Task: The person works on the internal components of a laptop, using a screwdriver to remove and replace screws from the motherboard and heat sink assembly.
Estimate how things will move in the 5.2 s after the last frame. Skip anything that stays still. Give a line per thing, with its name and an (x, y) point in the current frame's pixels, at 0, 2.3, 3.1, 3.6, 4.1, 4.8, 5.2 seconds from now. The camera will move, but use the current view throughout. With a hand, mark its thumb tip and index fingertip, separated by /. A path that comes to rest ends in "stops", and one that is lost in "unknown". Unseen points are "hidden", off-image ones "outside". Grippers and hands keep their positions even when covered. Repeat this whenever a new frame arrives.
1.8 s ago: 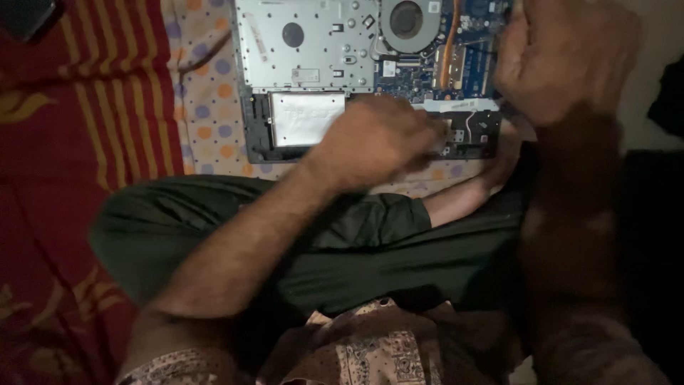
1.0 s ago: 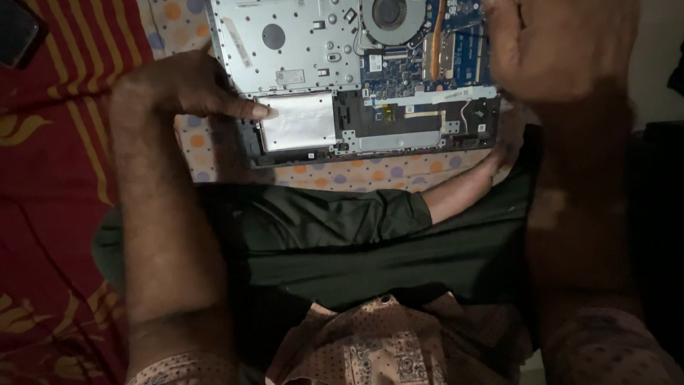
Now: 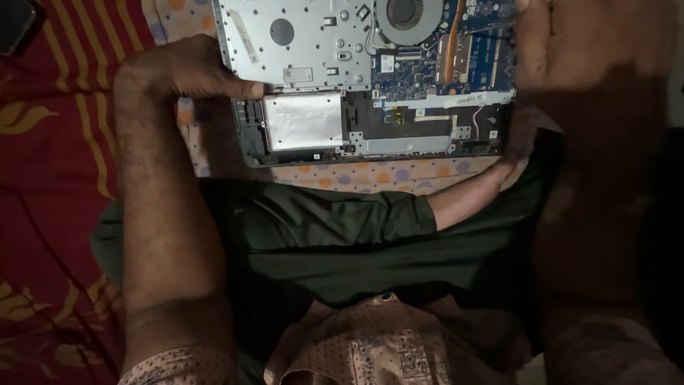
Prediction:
dark-handled screwdriver: hidden hidden (478, 112) (474, 117) (570, 66) (531, 94) (529, 96)
left hand: (259, 101)/(248, 70) (274, 86)/(255, 65) (433, 93)/(440, 92) (431, 83)/(440, 86) (395, 49)/(401, 50) (419, 88)/(417, 87) (416, 85)/(418, 87)

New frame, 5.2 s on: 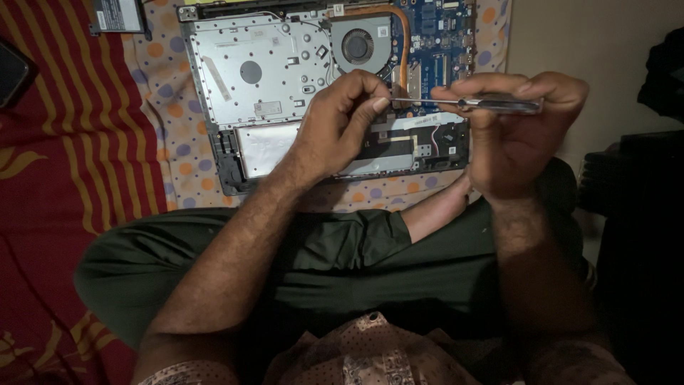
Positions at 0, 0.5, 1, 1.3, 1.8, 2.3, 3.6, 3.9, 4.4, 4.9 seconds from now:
dark-handled screwdriver: (473, 103) (475, 104) (475, 109) (476, 111) (464, 120) (475, 116) (476, 115) (474, 117) (478, 115) (479, 114)
left hand: (382, 101)/(383, 103) (381, 102)/(382, 103) (381, 102)/(384, 105) (382, 104)/(385, 106) (391, 113)/(390, 114) (385, 108)/(387, 109) stops
right hand: (479, 104)/(519, 86) (486, 104)/(525, 88) (489, 103)/(526, 93) (489, 106)/(531, 92) (459, 123)/(494, 101) (485, 115)/(527, 98) (487, 117)/(525, 101) (486, 117)/(524, 99) (489, 115)/(529, 100) (491, 116)/(530, 103)

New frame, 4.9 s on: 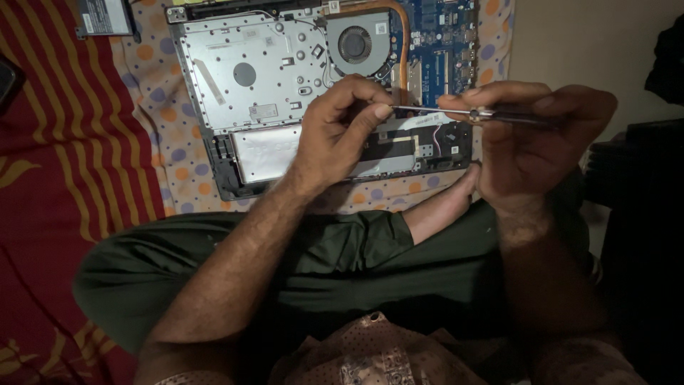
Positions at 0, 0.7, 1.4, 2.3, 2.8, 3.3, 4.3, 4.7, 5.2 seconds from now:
dark-handled screwdriver: (482, 113) (482, 114) (475, 124) (461, 113) (461, 116) (455, 117) (460, 114) (467, 106) (479, 102)
left hand: (385, 111)/(388, 108) (385, 113)/(389, 107) (405, 129)/(418, 115) (410, 146)/(421, 106) (415, 165)/(419, 105) (420, 159)/(422, 105) (418, 153)/(418, 104) (418, 150)/(417, 100) (422, 145)/(418, 101)
right hand: (495, 116)/(536, 102) (495, 112)/(539, 95) (466, 124)/(469, 114) (452, 115)/(483, 104) (443, 116)/(469, 106) (438, 120)/(470, 107) (448, 113)/(481, 101) (458, 108)/(491, 95) (466, 104)/(501, 92)

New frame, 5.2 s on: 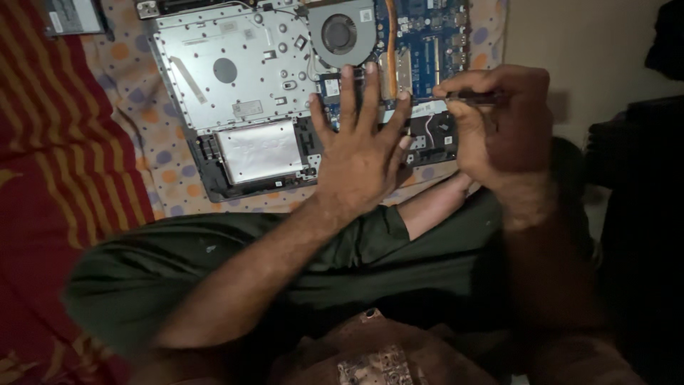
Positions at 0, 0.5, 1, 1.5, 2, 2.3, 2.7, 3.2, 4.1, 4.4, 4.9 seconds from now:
dark-handled screwdriver: (466, 97) (474, 96) (516, 114) (424, 120) (410, 118) (459, 111) (580, 48) (574, 40) (442, 107) (430, 115) (434, 119)
left hand: (410, 142)/(405, 96) (407, 141)/(404, 95) (377, 109)/(376, 75) (358, 94)/(359, 63) (336, 71)/(322, 38) outside outside outside (370, 184)/(373, 159) (374, 184)/(376, 158) (376, 172)/(379, 156)
right hand: (452, 99)/(488, 86) (461, 98)/(496, 79) (498, 98)/(533, 72) (423, 120)/(413, 107) (411, 121)/(402, 106) (450, 106)/(450, 104) (563, 57)/(565, 55) (548, 45)/(552, 50) (422, 109)/(425, 105) (407, 125)/(401, 120) (410, 134)/(405, 139)

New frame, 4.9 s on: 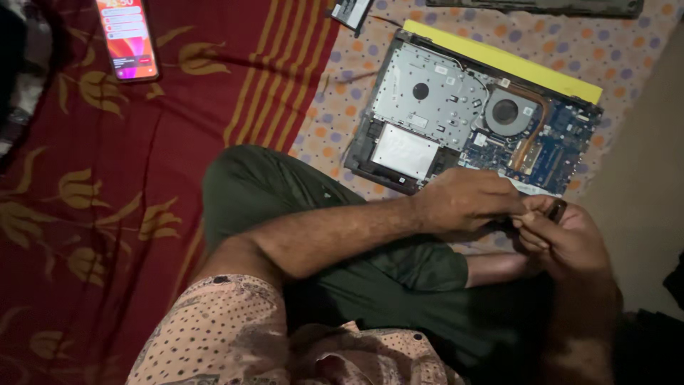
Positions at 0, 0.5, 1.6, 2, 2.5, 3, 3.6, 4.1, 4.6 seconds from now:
laptop with exposed internals: (478, 130) (478, 130) (478, 130) (471, 149) hidden hidden (449, 150) (454, 156) (441, 161)
dark-handled screwdriver: (555, 213) (592, 232) (578, 228) (576, 231) (575, 231) (627, 231) (607, 213) (614, 207) hidden
left hand: (501, 223)/(524, 209) (511, 212)/(516, 206) (357, 56)/(364, 52) (350, 66)/(354, 63) unknown
right hand: (528, 214)/(518, 216) (557, 225)/(570, 219) (549, 220)/(553, 218) (545, 223)/(551, 221) (544, 223)/(548, 224) (600, 219)/(604, 210) (581, 207)/(582, 203) (592, 195)/(586, 207) (587, 192)/(577, 208)

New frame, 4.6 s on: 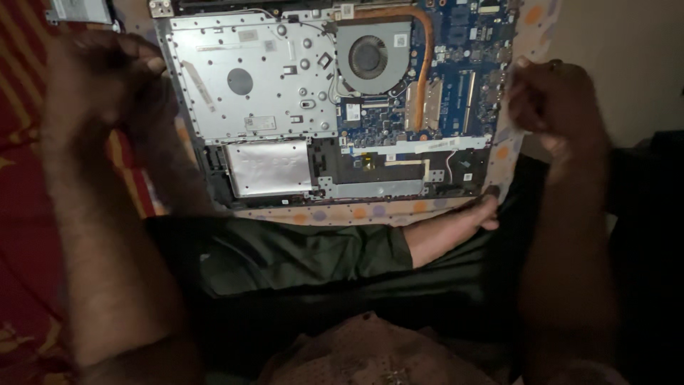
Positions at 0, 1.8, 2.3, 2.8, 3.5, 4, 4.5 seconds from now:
laptop with exposed internals: (342, 102) (385, 81) (375, 82) (367, 65) (363, 54) (381, 46) (367, 2)
dark-handled screwdriver: hidden (577, 67) (560, 105) (560, 103) (532, 113) (561, 111) hidden
right hand: (524, 64)/(517, 91) (534, 67)/(525, 85) (527, 98)/(529, 126) (521, 104)/(520, 121) (488, 125)/(509, 113) (507, 106)/(530, 80) (571, 36)/(615, 16)

